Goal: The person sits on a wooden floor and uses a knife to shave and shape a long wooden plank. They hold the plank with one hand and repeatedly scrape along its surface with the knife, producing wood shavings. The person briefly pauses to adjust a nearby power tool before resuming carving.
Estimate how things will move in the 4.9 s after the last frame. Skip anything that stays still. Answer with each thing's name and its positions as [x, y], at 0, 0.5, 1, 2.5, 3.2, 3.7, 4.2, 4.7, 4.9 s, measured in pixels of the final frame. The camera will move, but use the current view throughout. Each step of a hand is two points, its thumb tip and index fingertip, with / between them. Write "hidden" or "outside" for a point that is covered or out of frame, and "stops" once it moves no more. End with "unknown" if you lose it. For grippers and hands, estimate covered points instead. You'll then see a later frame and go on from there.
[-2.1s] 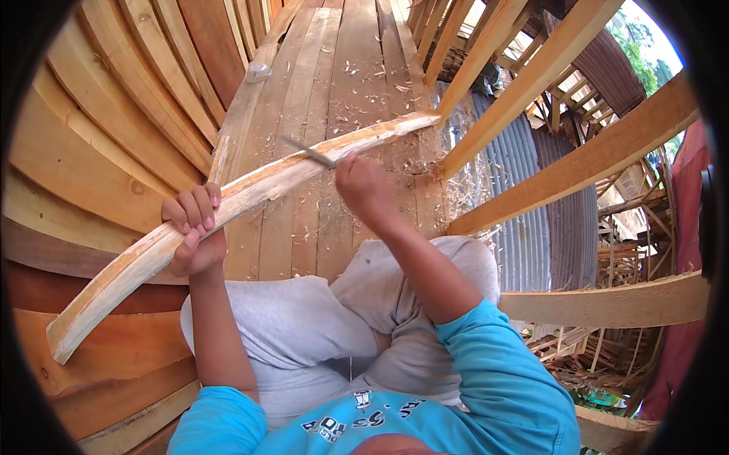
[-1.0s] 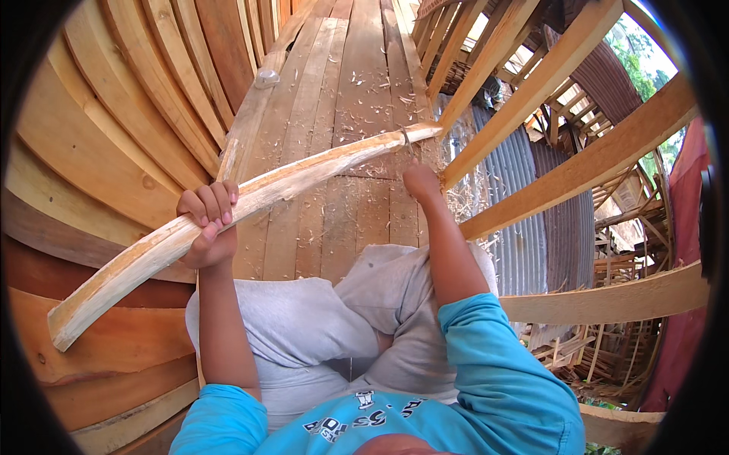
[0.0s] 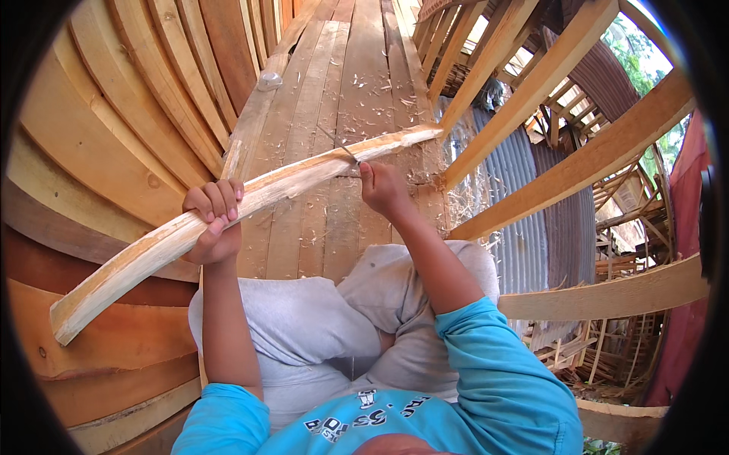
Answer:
long pale wooden stick: [273, 187] [275, 187] [268, 189] [250, 193] [259, 194] [264, 191] [278, 184] [272, 188] [268, 189]
metal knife with dark handle: [349, 154] [402, 145] [351, 155] [354, 154] [347, 158] [345, 162] [368, 153] [344, 167] [344, 166]
right hand: [361, 164]/[369, 179] [394, 157]/[396, 174] [362, 164]/[368, 184] [359, 168]/[365, 183] [356, 166]/[357, 180] [367, 165]/[367, 180] [371, 167]/[371, 181] [350, 179]/[355, 187] [351, 176]/[359, 184]

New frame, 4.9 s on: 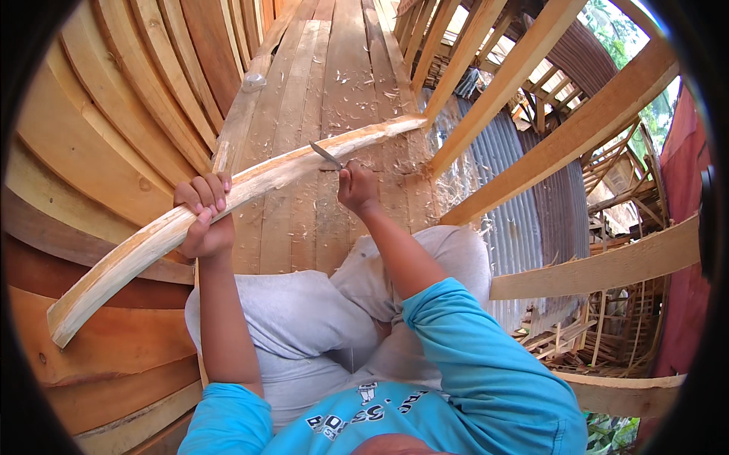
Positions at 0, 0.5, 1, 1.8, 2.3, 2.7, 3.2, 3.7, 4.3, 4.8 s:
long pale wooden stick: [257, 180] [249, 183] [258, 179] [252, 182] [252, 182] [248, 183] [240, 187] [253, 176] [257, 169] [272, 173]
metal knife with dark handle: [331, 158] [328, 152] [340, 161] [328, 145] [309, 161] [322, 156] [365, 140] [358, 145] [393, 115] [372, 130]
left hand: [209, 215]/[196, 209] [211, 213]/[199, 208] [208, 216]/[196, 210] [210, 215]/[197, 210] [208, 217]/[196, 211] [209, 217]/[197, 212] [209, 216]/[198, 209] [202, 185]/[200, 182] [202, 176]/[201, 178] [201, 197]/[192, 186]
right hand: [340, 167]/[347, 176] [354, 153]/[350, 174] [363, 156]/[358, 169] [355, 151]/[351, 169] [352, 154]/[351, 173] [348, 158]/[348, 177] [372, 154]/[366, 163] [368, 154]/[358, 176] [392, 126]/[382, 130] [379, 144]/[373, 156]

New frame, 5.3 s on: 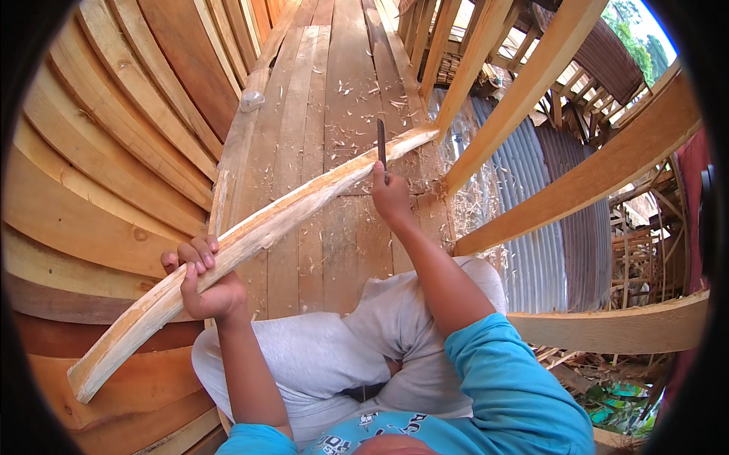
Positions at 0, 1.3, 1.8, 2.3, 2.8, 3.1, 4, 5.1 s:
long pale wooden stick: [276, 218] [268, 219] [269, 211] [264, 208] [260, 219] [260, 221] [244, 234] [212, 255]
metal knife with dark handle: [382, 150] [429, 136] [390, 143] [392, 141] [386, 143] [385, 142] [355, 160] [354, 127]
left hand: [194, 268]/[175, 255] [221, 255]/[206, 239] [191, 243]/[186, 233] [207, 256]/[196, 232] [239, 250]/[225, 237] [231, 260]/[215, 256] [239, 249]/[203, 204] [210, 279]/[195, 185]
right hand: [377, 163]/[379, 193] [417, 147]/[423, 172] [388, 153]/[387, 172] [383, 151]/[381, 167] [380, 153]/[375, 169] [376, 156]/[371, 174] [368, 171]/[368, 186] [340, 164]/[348, 168]

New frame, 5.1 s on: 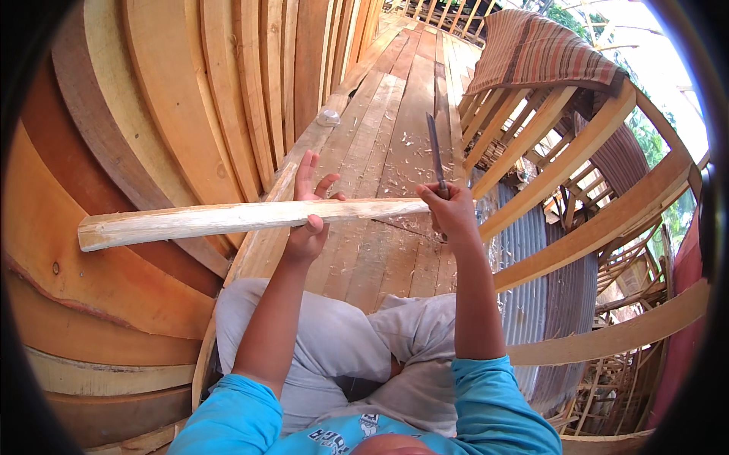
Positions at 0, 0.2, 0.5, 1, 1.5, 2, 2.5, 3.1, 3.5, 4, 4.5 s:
long pale wooden stick: [301, 213] [318, 212] [351, 208] [361, 208] [352, 207] [351, 205] [370, 205] [355, 206] stops
metal knife with dark handle: [439, 168] [487, 188] [492, 196] [443, 254] [463, 226] [468, 251] [472, 241] [438, 232] [467, 236] [460, 228] [438, 231]
left hand: [319, 220]/[313, 154] [331, 216]/[325, 163] [322, 215]/[312, 213] [322, 215]/[307, 216] [329, 214]/[312, 213] [329, 212]/[314, 211] [335, 212]/[320, 210] [328, 212]/[312, 210] stops
right hand: [421, 189]/[423, 195] [468, 203]/[470, 212] [483, 207]/[482, 218] [457, 262]/[461, 263] [452, 242]/[457, 242] [468, 266]/[467, 271] [447, 257]/[447, 264] [433, 255]/[426, 259] [456, 252]/[458, 252] [452, 244]/[456, 245] [446, 242]/[449, 244]

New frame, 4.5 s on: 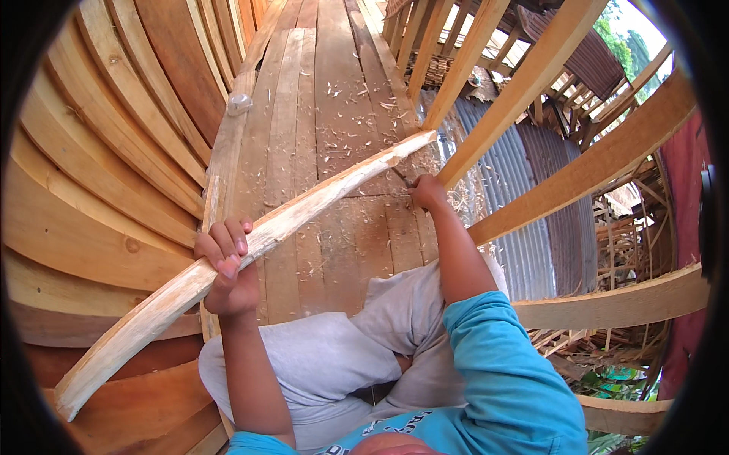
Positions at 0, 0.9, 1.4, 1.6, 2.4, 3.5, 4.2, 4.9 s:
metal knife with dark handle: [404, 180] [441, 156] [363, 177] [365, 174] [334, 175] [360, 173] [350, 179] [364, 169]
right hand: [417, 189]/[421, 189] [436, 175]/[443, 171] [372, 193]/[374, 180] [367, 197]/[368, 194] [353, 190]/[359, 206] [369, 185]/[373, 201] [374, 176]/[375, 196] [382, 169]/[381, 187]

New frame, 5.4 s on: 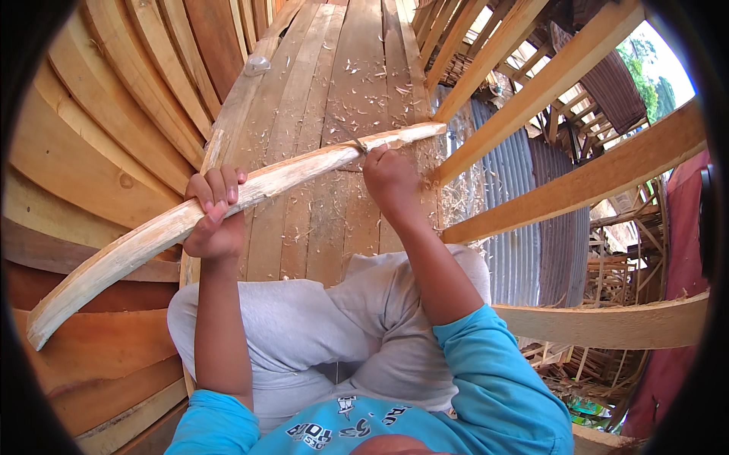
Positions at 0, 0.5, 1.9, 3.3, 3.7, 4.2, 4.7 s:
long pale wooden stick: [257, 185] [249, 188] [258, 185] [247, 190] [243, 191] [245, 190] [250, 194]
metal knife with dark handle: [359, 143] [324, 152] [373, 144] [327, 153] [329, 157] [357, 149] [385, 120]
left hand: [218, 212]/[205, 206] [217, 215]/[202, 210] [220, 212]/[207, 208] [223, 226]/[208, 217] [222, 224]/[206, 216] [223, 224]/[208, 215] [224, 235]/[205, 224]
right hand: [380, 142]/[379, 167] [358, 153]/[360, 181] [389, 145]/[386, 167] [357, 151]/[362, 178] [367, 155]/[369, 176] [385, 150]/[384, 170] [386, 129]/[377, 160]

